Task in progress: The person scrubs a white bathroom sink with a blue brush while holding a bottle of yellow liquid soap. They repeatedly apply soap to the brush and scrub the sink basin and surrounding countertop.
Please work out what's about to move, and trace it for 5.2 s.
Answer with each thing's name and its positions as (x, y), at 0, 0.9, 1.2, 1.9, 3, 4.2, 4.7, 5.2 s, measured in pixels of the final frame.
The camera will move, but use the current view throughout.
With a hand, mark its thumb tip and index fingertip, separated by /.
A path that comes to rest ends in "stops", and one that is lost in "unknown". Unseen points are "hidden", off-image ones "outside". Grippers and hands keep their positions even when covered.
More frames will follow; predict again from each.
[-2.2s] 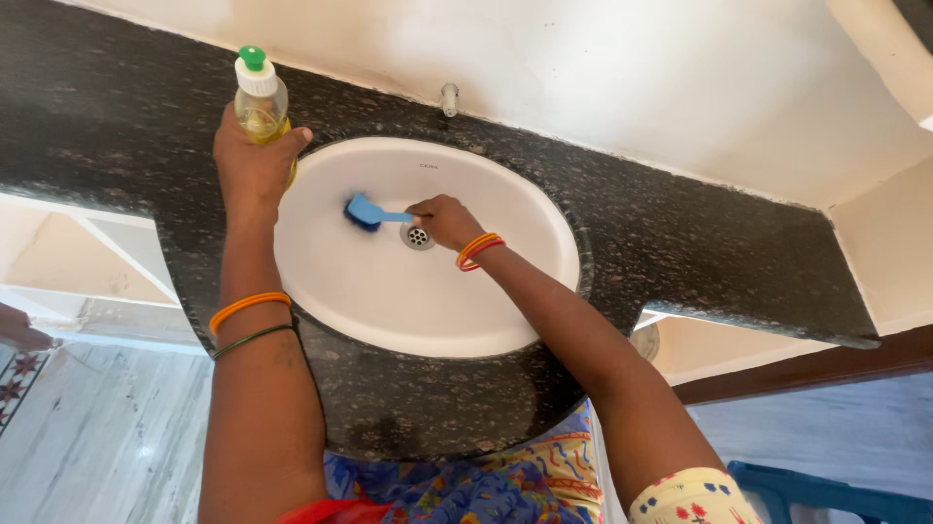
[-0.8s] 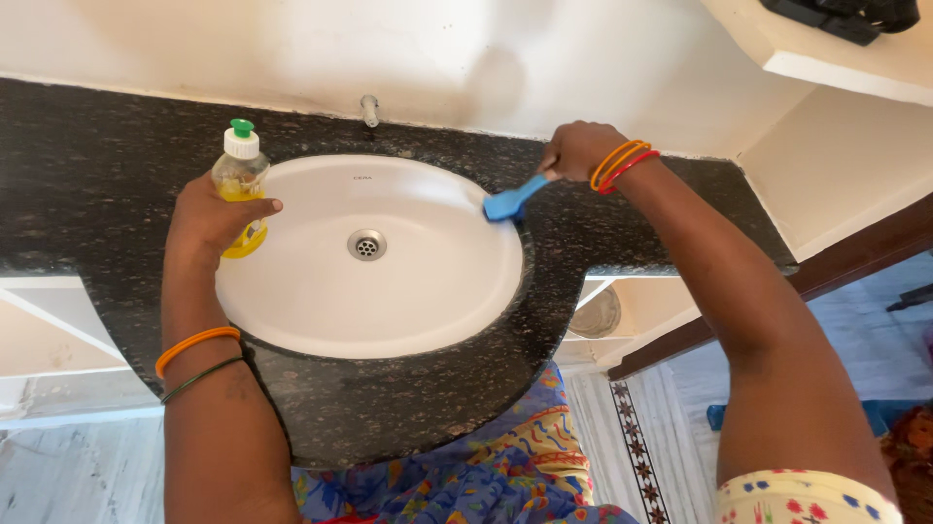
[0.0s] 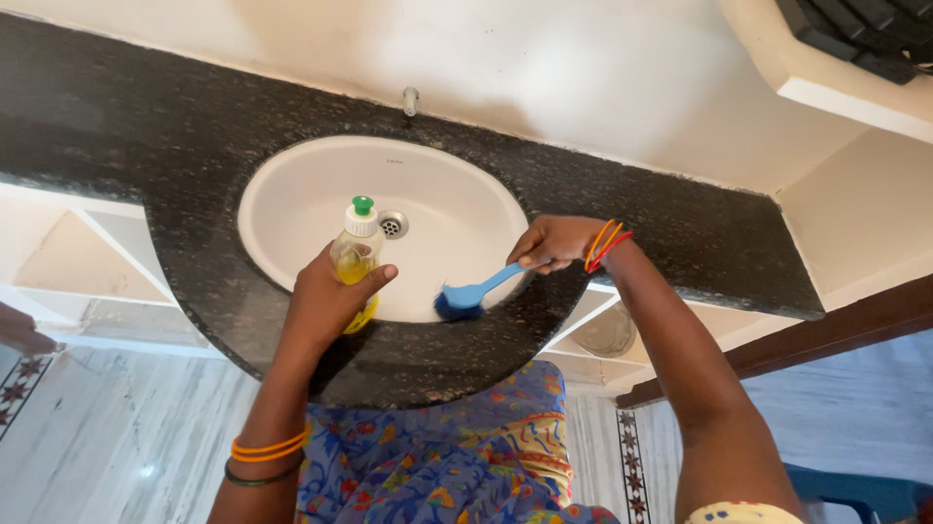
blue scrub brush: (478, 291) (369, 277) (284, 227) (402, 156) (506, 188) (482, 218) (471, 254) (392, 195)
bottle of yellow liquid soap with green cap: (356, 262) (338, 307) (340, 312) (347, 315) (335, 315) stops
left hand: (392, 272)/(370, 254) (383, 305)/(302, 272) (384, 311)/(305, 272) (386, 316)/(320, 275) (382, 318)/(321, 281) stops
right hand: (522, 265)/(510, 266) (408, 271)/(398, 264) (330, 233)/(321, 224) (431, 169)/(425, 161) (540, 193)/(536, 194) (514, 206)/(514, 211) (487, 236)/(481, 231) (417, 199)/(402, 193)

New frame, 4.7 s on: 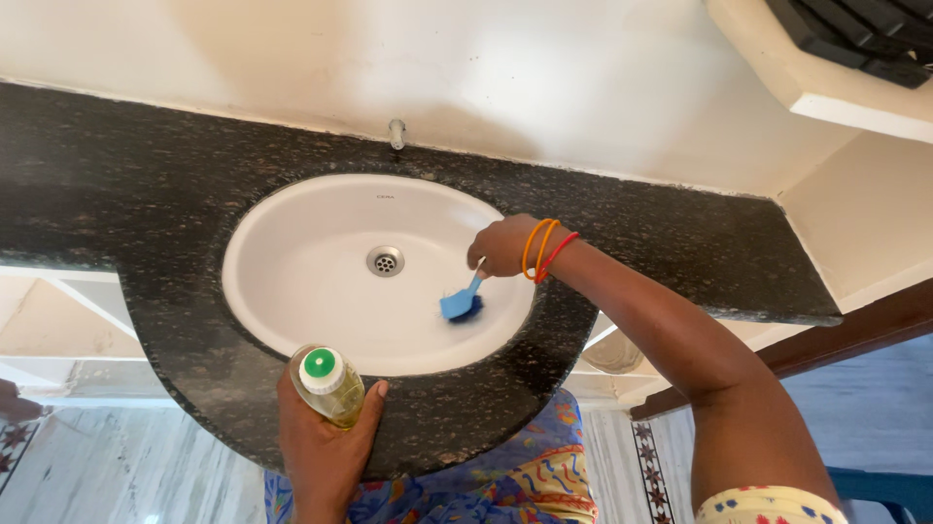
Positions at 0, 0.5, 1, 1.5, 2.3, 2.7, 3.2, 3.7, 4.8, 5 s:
blue scrub brush: (468, 295) (381, 235) (331, 276) (393, 297) (395, 245) (403, 235) (414, 262) (365, 307) (418, 303) (447, 249)
bottle of yellow liquid soap with green cap: (334, 392) (332, 390) (337, 389) (297, 327) (266, 237) (289, 235) (281, 235) (280, 235) (273, 232) (272, 231)
left hand: (380, 386)/(311, 352) (381, 384)/(317, 353) (386, 385)/(316, 350) (357, 330)/(279, 304) (307, 267)/(260, 232) (314, 273)/(263, 244) (309, 272)/(254, 246) (312, 271)/(252, 245) (316, 260)/(250, 248) (320, 255)/(253, 250)
right hand: (484, 276)/(477, 270) (407, 237)/(391, 232) (371, 273)/(356, 266) (436, 273)/(417, 271) (425, 239)/(414, 234) (425, 238)/(415, 230) (445, 248)/(430, 248) (414, 282)/(393, 282) (456, 279)/(435, 282) (479, 245)/(464, 249)

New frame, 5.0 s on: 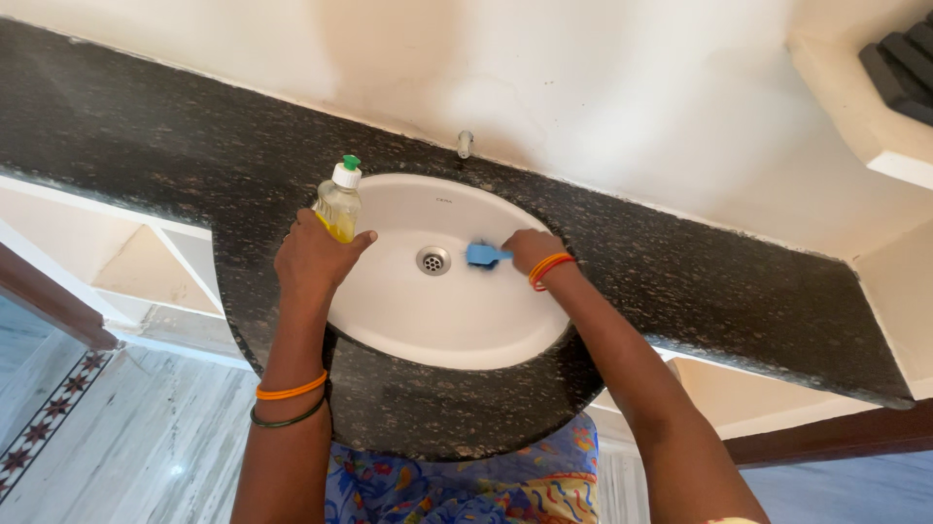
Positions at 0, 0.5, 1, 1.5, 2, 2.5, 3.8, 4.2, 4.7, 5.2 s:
blue scrub brush: (491, 255) (446, 220) (461, 220) (457, 238) (452, 234) (455, 209) (360, 203) (333, 252) (408, 322) (580, 294)
bottle of yellow liquid soap with green cap: (337, 211) (339, 210) (336, 208) (342, 211) (342, 212) (330, 202) (258, 189) (252, 190) (252, 189) (273, 196)
left hand: (374, 239)/(317, 226) (377, 238)/(316, 226) (378, 237)/(315, 225) (379, 240)/(318, 226) (380, 242)/(318, 227) (372, 228)/(312, 218) (300, 229)/(258, 187) (295, 227)/(246, 187) (295, 224)/(245, 188) (315, 214)/(272, 191)
right hand: (523, 256)/(508, 258) (483, 233)/(468, 225) (497, 231)/(483, 223) (485, 243)/(478, 237) (485, 246)/(474, 241) (485, 223)/(482, 213) (387, 226)/(380, 208) (372, 260)/(362, 248) (457, 317)/(437, 307) (615, 290)/(593, 281)

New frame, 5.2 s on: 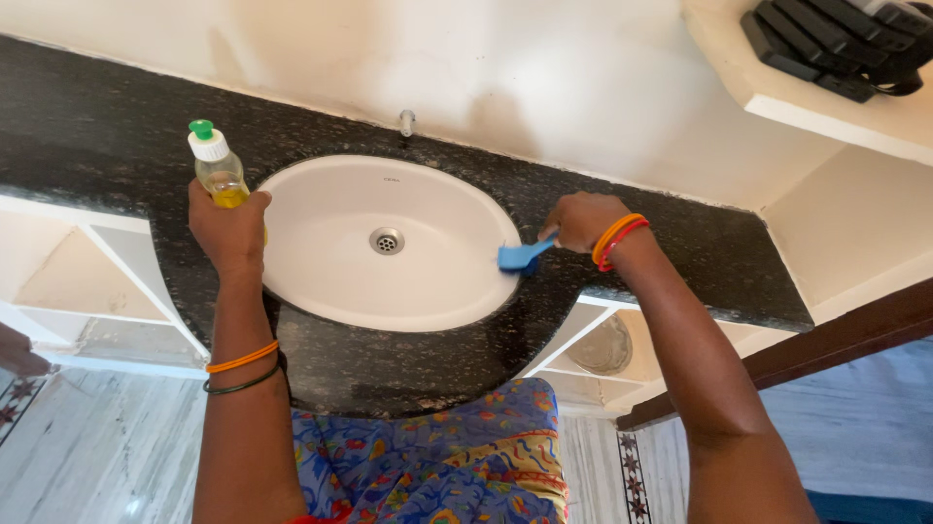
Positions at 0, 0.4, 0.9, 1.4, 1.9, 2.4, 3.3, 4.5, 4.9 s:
blue scrub brush: (529, 253) (514, 229) (515, 241) (480, 186) (500, 286) (327, 257) (417, 228) (401, 223) (399, 198)
bottle of yellow liquid soap with green cap: (222, 179) (244, 181) (261, 183) (260, 181) (244, 179) (246, 179) (260, 186) (304, 212) (307, 206)
left hand: (266, 196)/(220, 176) (285, 190)/(249, 179) (299, 192)/(261, 181) (297, 194)/(260, 184) (287, 185)/(244, 176) (287, 189)/(243, 174) (299, 196)/(259, 179) (338, 218)/(291, 219) (341, 215)/(296, 220)
right hand: (559, 245)/(540, 240) (539, 225)/(520, 221) (543, 212)/(536, 216) (512, 190)/(492, 179) (533, 257)/(516, 258) (364, 246)/(353, 243) (434, 223)/(431, 223) (419, 219)/(419, 221) (431, 196)/(425, 193)

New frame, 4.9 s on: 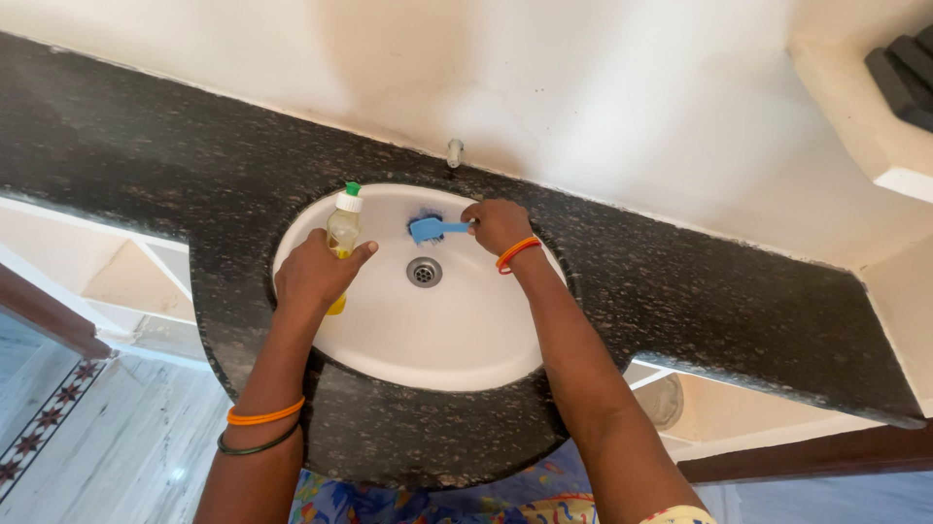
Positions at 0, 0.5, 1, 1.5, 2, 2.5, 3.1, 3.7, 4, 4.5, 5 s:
blue scrub brush: (440, 227) (462, 233) (479, 199) (448, 181) (434, 165) (523, 178) (517, 188) (512, 177) (563, 195) (641, 314) (603, 339)
left hand: (377, 250)/(331, 249) (377, 253)/(332, 253) (377, 252)/(332, 251) (376, 255)/(331, 251) (381, 258)/(337, 254) (378, 258)/(337, 250) (362, 279)/(336, 239) (366, 272)/(333, 246) (363, 271)/(330, 249) stops
right hand: (474, 228)/(468, 223) (494, 225)/(488, 225) (510, 203)/(509, 199) (477, 196)/(472, 182) (457, 206)/(446, 178) (553, 190)/(548, 185) (544, 196)/(539, 190) (549, 189)/(545, 181) (591, 210)/(589, 205) (689, 336)/(685, 321) (656, 361)/(649, 343)

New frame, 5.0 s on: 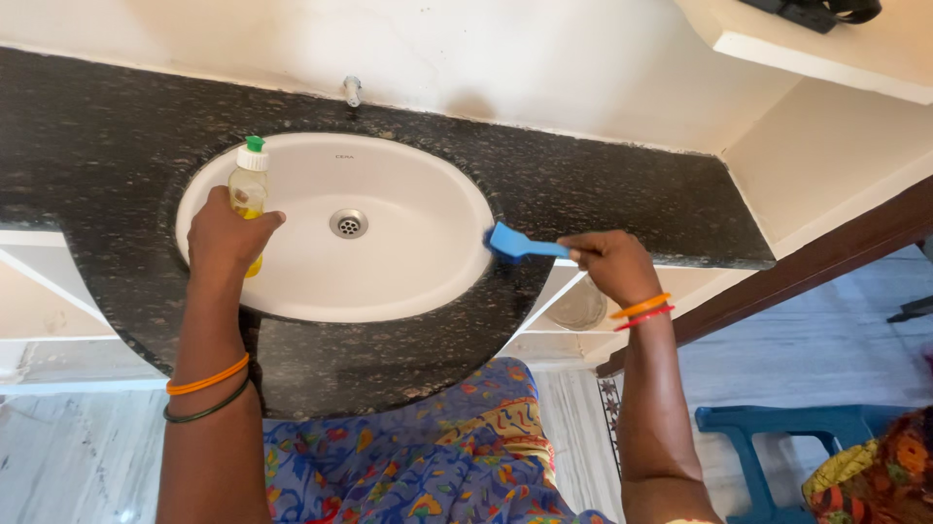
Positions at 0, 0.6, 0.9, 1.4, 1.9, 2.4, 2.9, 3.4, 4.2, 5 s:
blue scrub brush: (526, 246) (447, 272) (326, 274) (353, 258) (399, 322) (375, 208) (338, 233) (375, 206) (377, 207) (348, 266)
bottle of yellow liquid soap with green cap: (248, 196) (245, 188) (204, 172) (215, 173) (214, 178) (223, 175) (225, 186) (226, 196) (178, 179) (127, 178)
left hand: (282, 220)/(238, 206) (276, 212)/(234, 190) (239, 184)/(196, 163) (253, 191)/(212, 175) (256, 194)/(215, 178) (261, 197)/(219, 179) (265, 202)/(218, 186) (267, 205)/(221, 198) (226, 180)/(179, 180) (179, 205)/(112, 166)
right hand: (573, 254)/(565, 242) (492, 258)/(473, 251) (367, 264)/(355, 260) (397, 343)/(376, 312) (467, 438)/(441, 418) (448, 286)/(437, 225) (375, 220)/(378, 227) (400, 207)/(406, 213) (397, 198)/(403, 202) (388, 241)/(362, 235)

